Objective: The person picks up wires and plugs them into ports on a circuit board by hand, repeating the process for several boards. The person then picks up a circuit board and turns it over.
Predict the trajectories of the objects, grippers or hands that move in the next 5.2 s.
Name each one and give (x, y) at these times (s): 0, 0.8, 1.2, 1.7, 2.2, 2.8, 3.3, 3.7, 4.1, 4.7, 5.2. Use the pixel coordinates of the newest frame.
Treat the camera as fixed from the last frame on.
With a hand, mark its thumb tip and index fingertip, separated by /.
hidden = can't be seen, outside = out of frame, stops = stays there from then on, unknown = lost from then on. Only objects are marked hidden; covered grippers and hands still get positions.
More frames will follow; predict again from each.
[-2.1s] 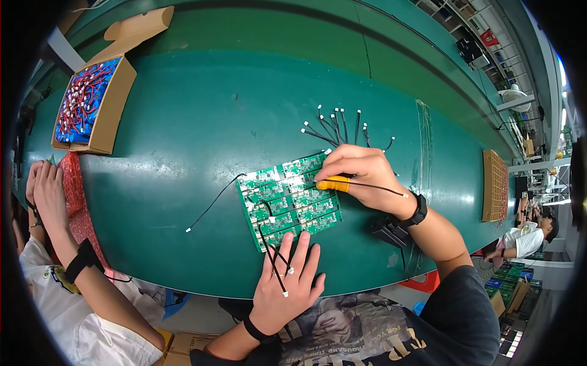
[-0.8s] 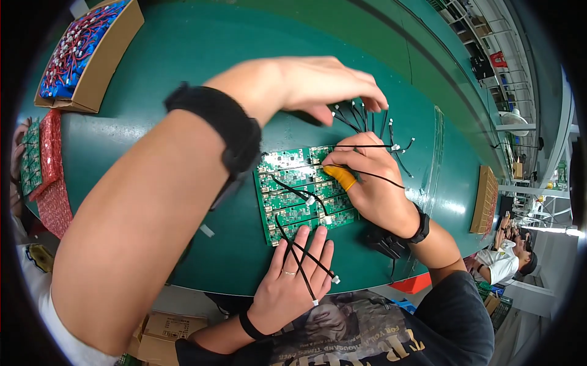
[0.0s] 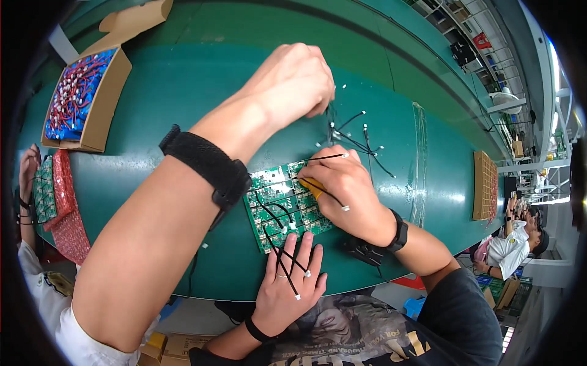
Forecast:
black wire with white plugs: hidden (339, 142) (339, 142) (348, 173) (373, 203) (362, 268) (335, 298) (346, 295) (358, 291) (325, 187) (328, 189)
left hand: (320, 276)/(315, 247) (308, 273)/(307, 246) (306, 272)/(305, 246) (308, 271)/(307, 246) (311, 271)/(309, 246) (317, 281)/(312, 256) (317, 288)/(314, 284) (324, 289)/(320, 287) (332, 298)/(332, 294) (315, 268)/(313, 240) (317, 272)/(314, 242)
right hand: (316, 188)/(305, 174) (387, 169)/(379, 158) (372, 163)/(365, 154) (366, 155)/(362, 150) (382, 185)/(377, 178) (378, 259)/(374, 255) (347, 280)/(336, 280) (349, 263)/(341, 261) (353, 265)/(349, 263) (317, 195)/(313, 189) (315, 194)/(311, 187)

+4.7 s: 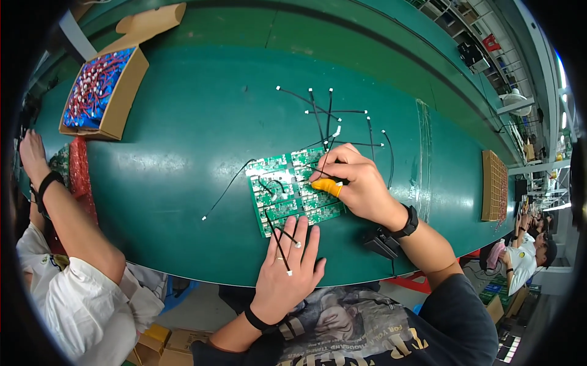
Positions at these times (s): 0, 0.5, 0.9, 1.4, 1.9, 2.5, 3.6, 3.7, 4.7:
black wire with white plugs: (322, 172) (325, 173) (327, 173) (322, 172) (325, 169) (318, 157) stops
black wire with white plugs: (392, 157) (392, 157) (392, 157) (392, 157) (392, 157) (392, 157) (383, 142) (389, 148) (326, 240)
left hand: (317, 260)/(314, 230) (319, 264)/(316, 233) (320, 264)/(318, 235) (330, 259)/(325, 229) (332, 255)/(325, 226) (309, 259)/(306, 232) (303, 257)/(302, 234) (307, 256)/(306, 233) (309, 268)/(308, 262)
right hand: (319, 185)/(315, 179) (317, 185)/(313, 177) (323, 192)/(317, 181) (343, 190)/(327, 175) (342, 184)/(335, 174) (392, 185)/(385, 171) (385, 140)/(383, 133) (392, 152)/(390, 146) (345, 266)/(344, 263)

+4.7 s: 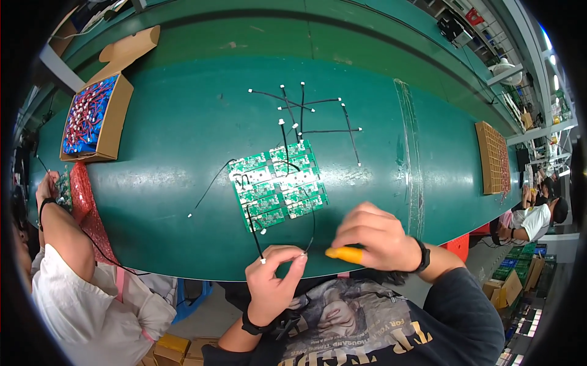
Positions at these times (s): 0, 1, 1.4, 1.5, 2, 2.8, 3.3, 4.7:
black wire with white plugs: (314, 229) (334, 183) (303, 161) (300, 157) hidden hidden hidden (293, 158)
black wire with white plugs: (330, 131) (330, 131) (330, 131) (330, 131) hidden hidden hidden (342, 141)
left hand: (304, 259)/(302, 253) (309, 252)/(309, 235) (311, 249)/(303, 219) unknown
right hand: (336, 253)/(334, 249) (323, 212)/(320, 206) (312, 193)/(305, 187) (312, 195)/(304, 188) (326, 199)/(312, 190) (345, 182)/(335, 169) (366, 153)/(357, 121) (351, 143)/(349, 137)

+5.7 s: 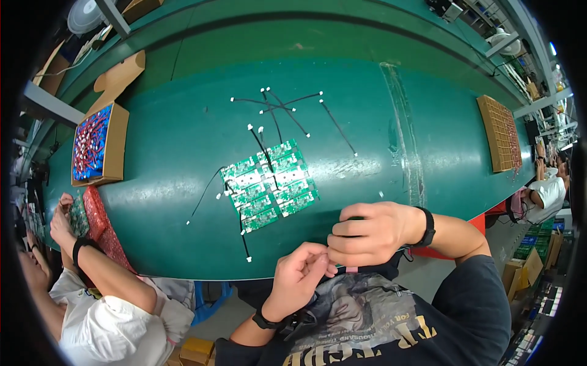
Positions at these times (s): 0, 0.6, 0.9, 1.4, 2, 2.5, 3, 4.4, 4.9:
black wire with white plugs: (328, 258) (357, 246) (353, 235) (330, 177) (336, 205) (334, 213) (332, 213) hidden hidden
left hand: (326, 259)/(327, 254) (315, 253)/(313, 247) (311, 248)/(307, 244) (304, 244)/(293, 221) (306, 245)/(296, 221) (304, 245)/(295, 223) (304, 246)/(296, 224) (254, 213)/(220, 191) (245, 213)/(236, 198)
right hand: (344, 255)/(335, 248) (326, 256)/(317, 246) (321, 250)/(314, 244) (307, 202)/(301, 197) (311, 206)/(296, 199) (311, 210)/(295, 201) (310, 213)/(295, 202) (304, 218)/(297, 174) (311, 192)/(301, 160)

